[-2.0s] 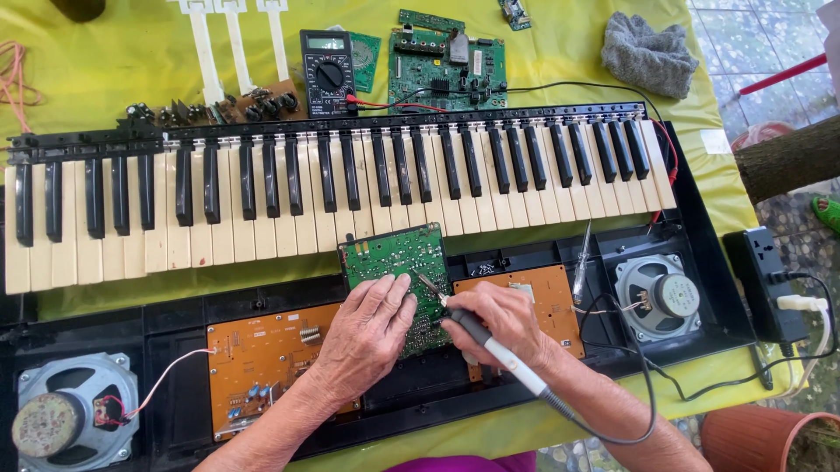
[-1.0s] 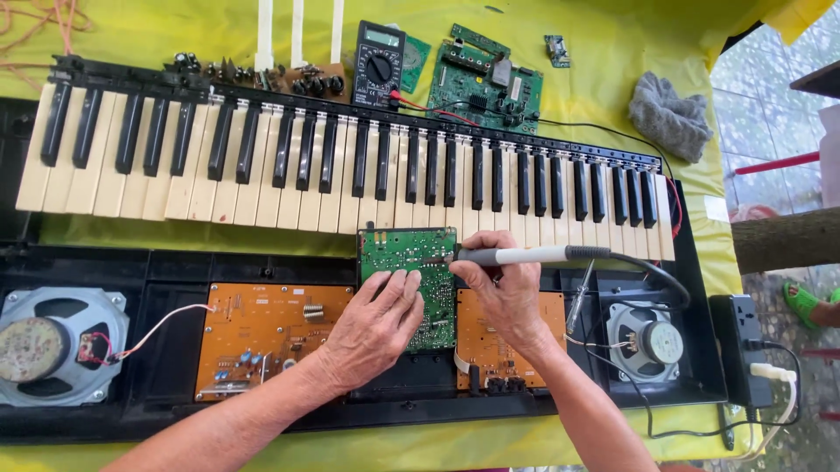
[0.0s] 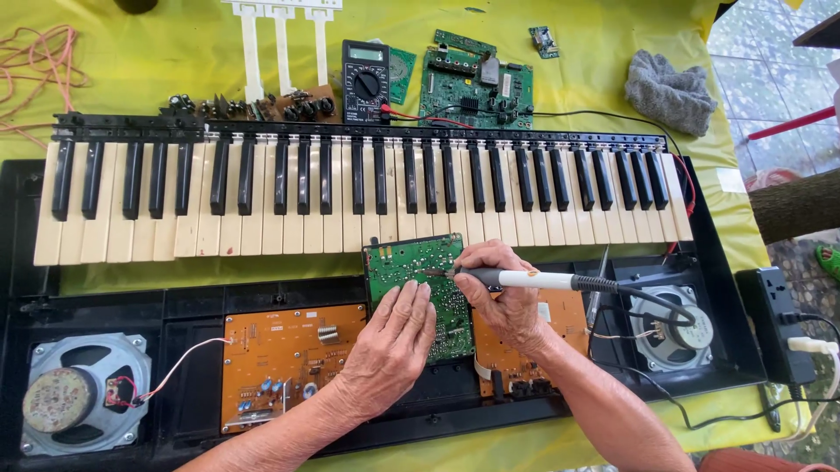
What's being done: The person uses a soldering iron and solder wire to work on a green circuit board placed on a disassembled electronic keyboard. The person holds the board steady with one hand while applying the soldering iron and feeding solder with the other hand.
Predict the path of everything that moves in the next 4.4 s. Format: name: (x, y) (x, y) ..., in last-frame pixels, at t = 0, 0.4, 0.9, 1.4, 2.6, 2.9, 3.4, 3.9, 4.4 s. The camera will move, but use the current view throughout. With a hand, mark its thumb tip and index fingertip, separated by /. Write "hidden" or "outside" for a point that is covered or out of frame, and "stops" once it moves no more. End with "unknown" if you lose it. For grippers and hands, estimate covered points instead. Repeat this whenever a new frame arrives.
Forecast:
white and gray soldering iron: (518, 279) (517, 286) (519, 282) (520, 284) (530, 283) (529, 284) (530, 285) (548, 288) (531, 289)
left hand: (426, 329)/(433, 302) (427, 329)/(434, 302) (440, 323)/(435, 303) (441, 328)/(438, 304) (443, 328)/(439, 303) (444, 327)/(440, 301) (442, 328)/(439, 302) (401, 309)/(407, 285) outside
right hand: (458, 278)/(465, 267) (456, 281)/(463, 271) (459, 279)/(467, 268) (460, 279)/(468, 268) (471, 277)/(476, 269) (470, 276)/(476, 269) (471, 275)/(478, 268) (496, 273)/(499, 267) (485, 277)/(492, 270)

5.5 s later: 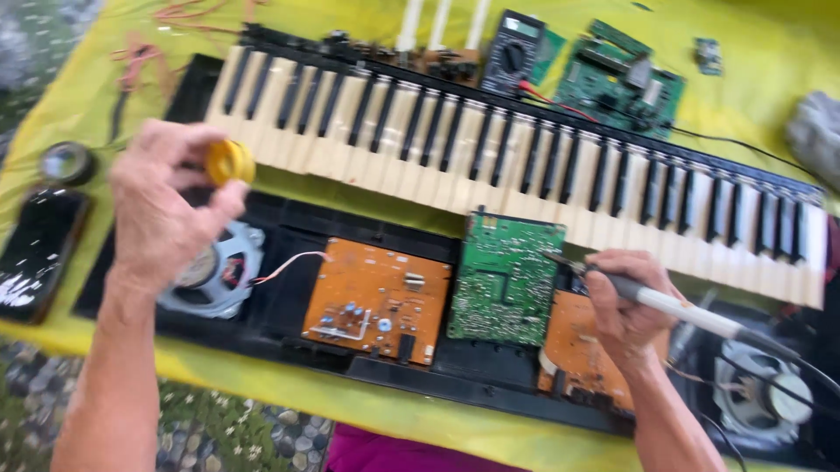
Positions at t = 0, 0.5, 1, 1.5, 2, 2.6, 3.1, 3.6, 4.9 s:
white and gray soldering iron: (656, 299) (658, 301) (658, 313) (640, 318) (633, 316) stops
yellow spool of solder wire: (230, 164) (505, 234) (485, 229) (477, 229) (479, 231) (481, 231) (482, 232) (485, 233) (490, 240)
left hand: (236, 181)/(226, 135) (493, 256)/(510, 214) (474, 248)/(507, 211) (461, 246)/(497, 210) (462, 246)/(497, 213) (465, 243)/(499, 210) (465, 243)/(500, 211) (468, 245)/(502, 214) (476, 250)/(505, 222)
right hand: (597, 270)/(603, 270) (589, 267)/(601, 259) (597, 274)/(604, 268) (582, 281)/(591, 271) (574, 281)/(585, 271) (572, 280)/(583, 269) (575, 280)/(585, 271) (573, 282)/(584, 271) (582, 278)/(590, 273)

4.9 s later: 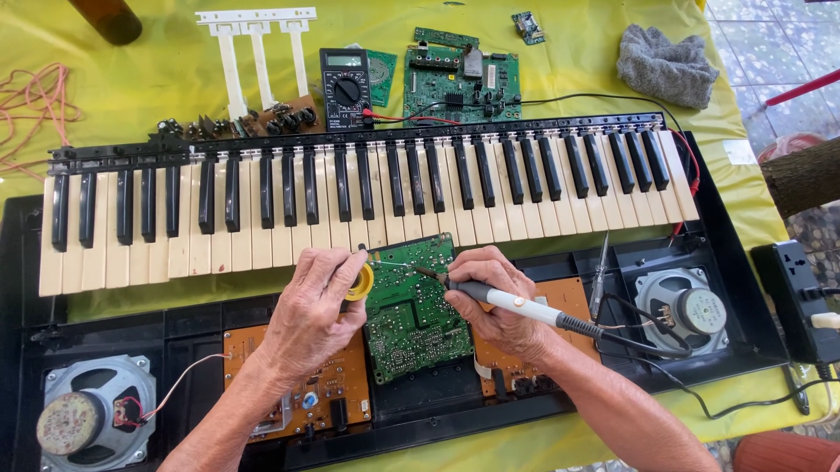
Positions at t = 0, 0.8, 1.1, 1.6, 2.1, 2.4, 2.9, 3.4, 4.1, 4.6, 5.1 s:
white and gray soldering iron: (503, 300) (505, 299) (506, 298) (506, 297) (507, 297) (507, 297) (514, 295) stops
yellow spool of solder wire: (356, 281) (358, 282) (358, 282) (359, 283) (360, 283) (360, 283) (364, 283) (369, 286) (372, 287) (375, 291) (375, 294)
left hand: (354, 291)/(365, 256) (355, 288)/(366, 253) (355, 289)/(365, 255) (357, 289)/(365, 254) (359, 289)/(367, 255) (359, 288)/(368, 256) (364, 290)/(371, 257) (373, 293)/(375, 260) (379, 295)/(376, 263) (380, 296)/(379, 265) (379, 299)/(382, 267)
right hand: (447, 286)/(454, 277) (450, 284)/(456, 275) (449, 283)/(456, 274) (449, 283)/(456, 274) (448, 284)/(457, 274) (450, 284)/(459, 273) (453, 280)/(463, 270) (455, 277)/(463, 269) (456, 277)/(464, 267) stops

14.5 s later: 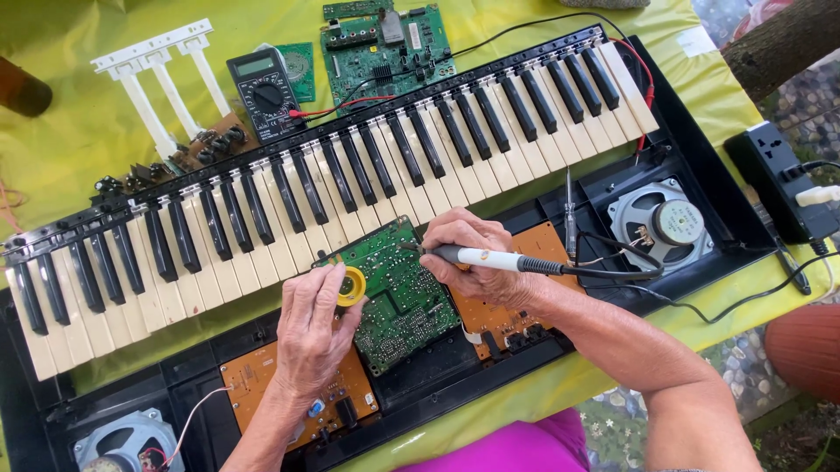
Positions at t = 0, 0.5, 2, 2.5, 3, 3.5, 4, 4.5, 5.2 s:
white and gray soldering iron: (476, 257) (473, 260) (458, 276) (458, 277) (462, 273) (461, 272) (459, 276) stops
yellow spool of solder wire: (348, 286) (343, 289) (320, 290) (316, 291) (324, 292) (325, 292) (320, 293) (314, 295) (312, 293)
left hand: (363, 291)/(340, 266) (357, 291)/(338, 266) (327, 295)/(318, 266) (322, 298)/(312, 266) (331, 299)/(322, 268) (334, 297)/(323, 268) (326, 302)/(318, 270) (321, 301)/(311, 270) (319, 298)/(309, 267)
right hand: (420, 257)/(428, 247) (417, 262)/(424, 249) (400, 277)/(402, 261) (399, 279)/(402, 265) (403, 274)/(406, 261) (403, 274)/(409, 263) (401, 278)/(403, 267) (398, 285)/(402, 272) (396, 283)/(400, 266)

